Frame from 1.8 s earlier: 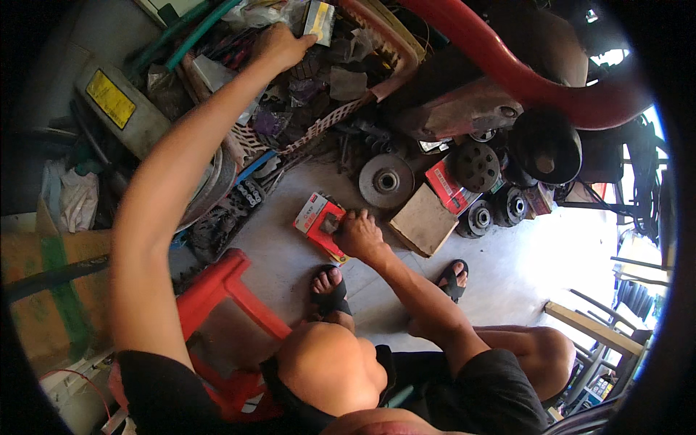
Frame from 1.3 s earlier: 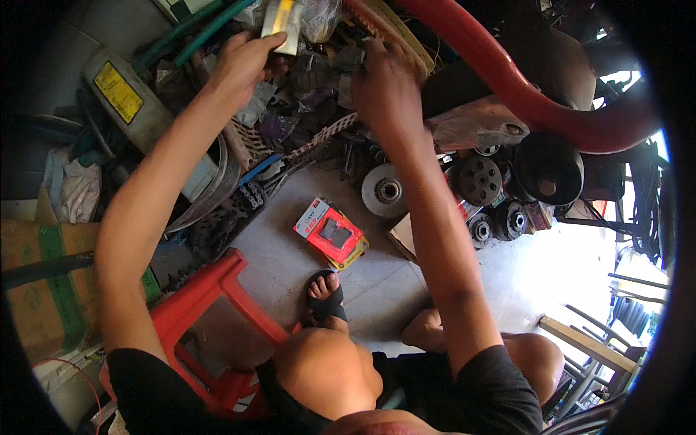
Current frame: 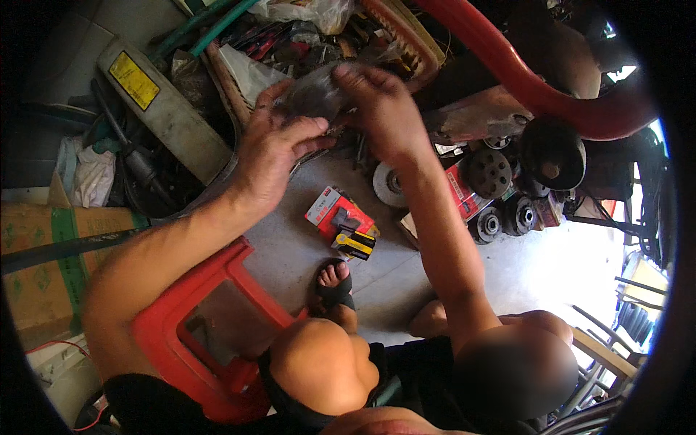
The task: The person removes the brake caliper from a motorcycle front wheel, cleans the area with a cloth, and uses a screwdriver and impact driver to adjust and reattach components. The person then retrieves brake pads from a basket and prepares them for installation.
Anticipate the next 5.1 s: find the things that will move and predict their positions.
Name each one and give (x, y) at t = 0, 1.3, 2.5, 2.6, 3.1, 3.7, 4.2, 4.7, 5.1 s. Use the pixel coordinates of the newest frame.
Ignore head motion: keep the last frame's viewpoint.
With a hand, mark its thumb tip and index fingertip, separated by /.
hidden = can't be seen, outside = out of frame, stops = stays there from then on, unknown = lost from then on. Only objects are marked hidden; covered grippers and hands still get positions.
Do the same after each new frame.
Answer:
clear bag with bluish-grey brake pads: (313, 96) (277, 94) (307, 202) (308, 200) (299, 202) (301, 203) (297, 206) (299, 212) (298, 204)
small clear bag with grey brake pads: (362, 82) (362, 82) (362, 82) (360, 78) (349, 63) hidden hidden hidden (342, 79)
clear bag with purple brake pads: hidden hidden (321, 68) (321, 68) (321, 68) (321, 68) (321, 68) (320, 68) (295, 57)
left hand: (317, 119)/(304, 94) (249, 64)/(276, 63) (304, 167)/(320, 173) (308, 171)/(320, 174) (312, 189)/(317, 179) (313, 184)/(312, 181) (312, 189)/(313, 185) (312, 194)/(312, 196) (313, 177)/(314, 177)
right hand: (337, 70)/(321, 83) (331, 52)/(317, 53) (326, 153)/(335, 130) (346, 102)/(352, 85) (362, 44)/(362, 40) (363, 64)/(365, 47) (342, 61)/(359, 47) (337, 63)/(336, 59) (322, 54)/(325, 40)

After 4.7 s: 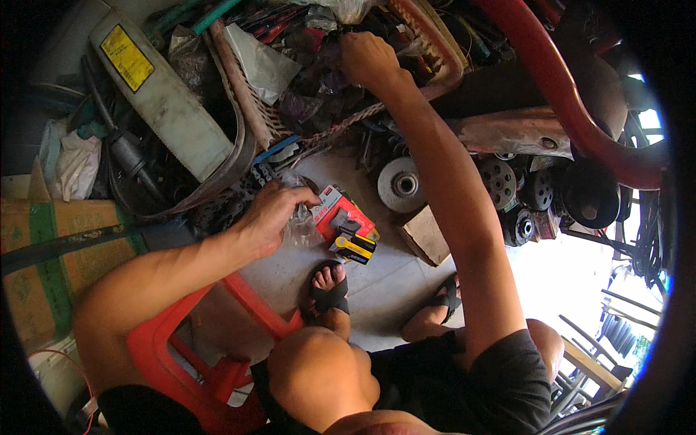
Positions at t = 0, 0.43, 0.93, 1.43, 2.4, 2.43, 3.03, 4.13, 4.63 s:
clear bag with bluish-grey brake pads: (300, 215) (300, 209) (288, 145) (302, 157) (313, 216) (308, 216) (303, 192) hidden (286, 263)
small clear bag with grey brake pads: hidden (358, 74) (381, 118) (389, 134) hidden hidden hidden (391, 226) (391, 226)
clear bag with purple brake pads: (332, 59) (314, 44) (323, 79) (335, 81) (336, 57) (328, 54) (323, 185) hidden (296, 247)
left hand: (315, 196)/(316, 198) (320, 179)/(321, 179) (302, 98)/(302, 93) (316, 108)/(311, 96) (331, 212)/(340, 194) (330, 208)/(339, 189) (318, 176)/(317, 160) (309, 263)/(308, 240) (264, 80)/(263, 50)
right hand: (348, 55)/(348, 50) (340, 43)/(344, 29) (365, 70)/(354, 48) (381, 78)/(364, 61) (351, 75)/(353, 52) (347, 72)/(351, 45) (320, 208)/(339, 175) (374, 53)/(393, 43) (395, 44)/(407, 41)

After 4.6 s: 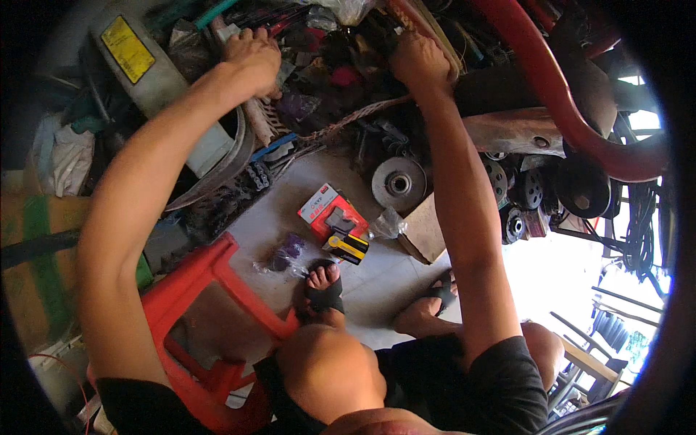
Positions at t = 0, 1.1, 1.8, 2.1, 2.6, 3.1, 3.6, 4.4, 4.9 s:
whitish translucent plastic bag: (272, 72) (267, 73) (280, 24) (278, 27) (262, 56) (225, 30) (226, 32) (247, 45) (261, 55)
clear bag with dark brake pads: hidden (374, 41) (372, 52) (374, 55) (292, 56) (282, 79) stops
left hand: (265, 79)/(265, 49) (253, 49)/(260, 37) (244, 7)/(250, 9) (247, 3)/(251, 9) (250, 42)/(252, 31) (260, 58)/(279, 46) (266, 57)/(275, 39) (279, 46)/(288, 25) (289, 46)/(299, 30)
right hand: (394, 47)/(405, 45) (395, 37)/(397, 26) (395, 40)/(394, 32) (394, 41)/(393, 36) (279, 86)/(284, 81) (335, 26)/(327, 14) (357, 32)/(364, 30) (388, 27)/(378, 29) (403, 27)/(385, 25)

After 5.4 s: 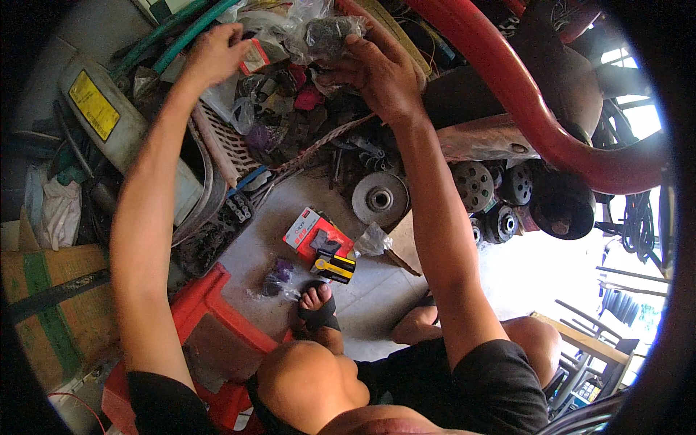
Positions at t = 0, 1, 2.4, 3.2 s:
crinkled clear bag with dark brake pads: (329, 37) (355, 55) (297, 96) hidden
large plastic bag with red and white label: (277, 33) (265, 23) (251, 26) (253, 20)
left hand: (250, 40)/(237, 43) (214, 9)/(212, 13) (198, 20)/(200, 16) (196, 25)/(197, 20)
right hand: (348, 39)/(340, 22) (354, 44)/(363, 21) (291, 37)/(300, 34) (285, 45)/(294, 48)

